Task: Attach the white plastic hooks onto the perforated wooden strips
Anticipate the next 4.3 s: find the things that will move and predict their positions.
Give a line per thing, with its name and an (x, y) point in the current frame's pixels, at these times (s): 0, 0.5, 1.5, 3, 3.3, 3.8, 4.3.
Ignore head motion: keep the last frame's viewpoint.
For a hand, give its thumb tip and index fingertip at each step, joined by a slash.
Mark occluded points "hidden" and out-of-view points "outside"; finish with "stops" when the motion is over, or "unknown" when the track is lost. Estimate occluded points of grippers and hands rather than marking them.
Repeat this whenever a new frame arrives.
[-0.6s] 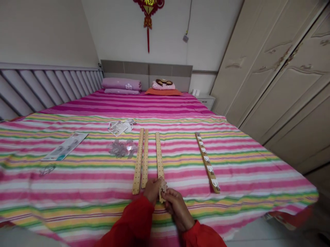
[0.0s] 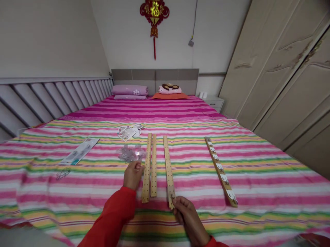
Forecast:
clear adhesive hook: hidden (134, 162) (133, 160) (172, 194) (173, 193) (172, 179) (171, 180)
left hand: (144, 167)/(142, 164) (134, 164)/(133, 164) (134, 165)/(132, 165) (169, 195)/(167, 188) (171, 187)/(172, 186) (171, 173)/(168, 173) (168, 172)/(168, 173)
right hand: (174, 198)/(174, 205) (181, 201)/(181, 213) (180, 200)/(180, 206) (180, 193)/(178, 197) (179, 191)/(178, 194) (175, 178)/(177, 183) (174, 178)/(176, 183)

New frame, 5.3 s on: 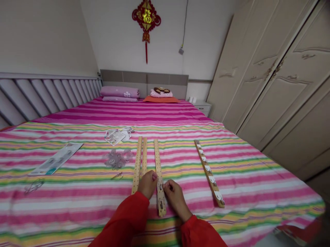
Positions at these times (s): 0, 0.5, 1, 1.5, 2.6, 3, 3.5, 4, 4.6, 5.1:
clear adhesive hook: (117, 176) (117, 176) (117, 176) (117, 176) (117, 176) (116, 177) (127, 179) (154, 182) (160, 172) (159, 171)
left hand: (155, 179)/(157, 179) (159, 181)/(162, 186) (161, 181)/(162, 184) (157, 184)/(165, 181) (133, 180)/(138, 173) (113, 180)/(112, 178) (123, 178)/(121, 175) (152, 176)/(151, 174) (160, 167)/(157, 164) (159, 166)/(157, 164)
right hand: (163, 184)/(166, 190) (163, 184)/(167, 190) (161, 188)/(166, 187) (159, 186)/(166, 187) (164, 184)/(167, 186) (166, 183)/(170, 188) (169, 182)/(172, 188) (162, 182)/(162, 184) (164, 173)/(165, 176) (163, 172)/(164, 175)

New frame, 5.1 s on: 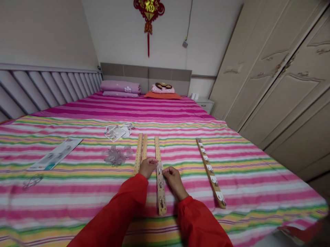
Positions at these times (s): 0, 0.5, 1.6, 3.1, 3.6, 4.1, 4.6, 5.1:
perforated wooden strip: (159, 170) (159, 170) (159, 170) (159, 170) (159, 172) (159, 177) stops
clear adhesive hook: (162, 204) (162, 204) (162, 204) (162, 204) (162, 204) (162, 215) stops
clear adhesive hook: (160, 185) (160, 185) (160, 185) (160, 185) (161, 185) (161, 194) stops
clear adhesive hook: (159, 169) (159, 171) (160, 172) (158, 171) (160, 172) (159, 178) stops
right hand: (163, 171)/(164, 173) (163, 171)/(165, 174) (162, 172)/(165, 174) (156, 172)/(164, 174) (164, 164)/(166, 175) (165, 167)/(166, 178) stops

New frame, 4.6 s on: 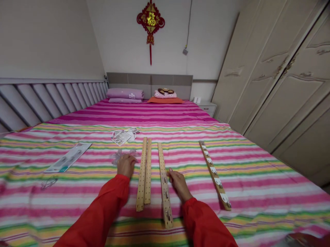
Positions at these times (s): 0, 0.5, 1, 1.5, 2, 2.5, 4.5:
clear adhesive hook: hidden (150, 169) (168, 181) (166, 179) (162, 167) stops
left hand: (133, 161)/(136, 161) (145, 174)/(149, 173) (164, 184)/(164, 185) (165, 176)/(163, 173) (163, 164)/(160, 164) (163, 162)/(161, 163) (154, 168)/(164, 165)
right hand: (171, 169)/(168, 177) (170, 171)/(169, 174) (171, 172)/(168, 175) (170, 180)/(171, 176) (166, 167)/(167, 165) (165, 167)/(166, 167) (161, 169)/(167, 166)

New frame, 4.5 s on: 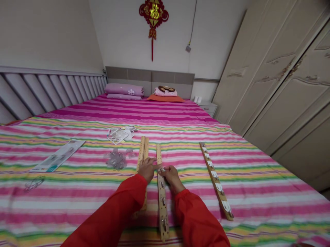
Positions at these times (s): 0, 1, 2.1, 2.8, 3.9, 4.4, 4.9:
perforated wooden strip: (161, 183) (161, 182) (163, 194) (163, 196) stops
clear adhesive hook: (164, 226) (165, 226) outside stops
clear adhesive hook: (163, 202) (163, 201) (168, 225) stops
clear adhesive hook: (162, 184) (162, 184) (165, 202) stops
clear adhesive hook: (161, 169) (160, 170) (162, 184) stops
clear adhesive hook: hidden hidden hidden (143, 166) (169, 178) (163, 171) (161, 170)
left hand: (151, 170)/(162, 166) (153, 178)/(157, 164) (131, 158)/(135, 157) (146, 166)/(143, 168) (169, 180)/(165, 178) (163, 167)/(160, 168) (160, 168)/(157, 169)
right hand: (158, 172)/(165, 168) (162, 170)/(162, 174) (167, 177)/(167, 185) (170, 177)/(169, 182) (174, 182)/(176, 183) (169, 170)/(168, 173) (164, 169)/(166, 173)

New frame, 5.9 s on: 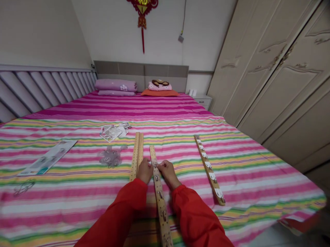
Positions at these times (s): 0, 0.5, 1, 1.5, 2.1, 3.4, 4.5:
right hand: (156, 164)/(161, 167) (157, 165)/(160, 167) (157, 166)/(160, 167) (156, 167)/(159, 165) (156, 165)/(157, 168) (159, 163)/(160, 169) (165, 163)/(165, 166)

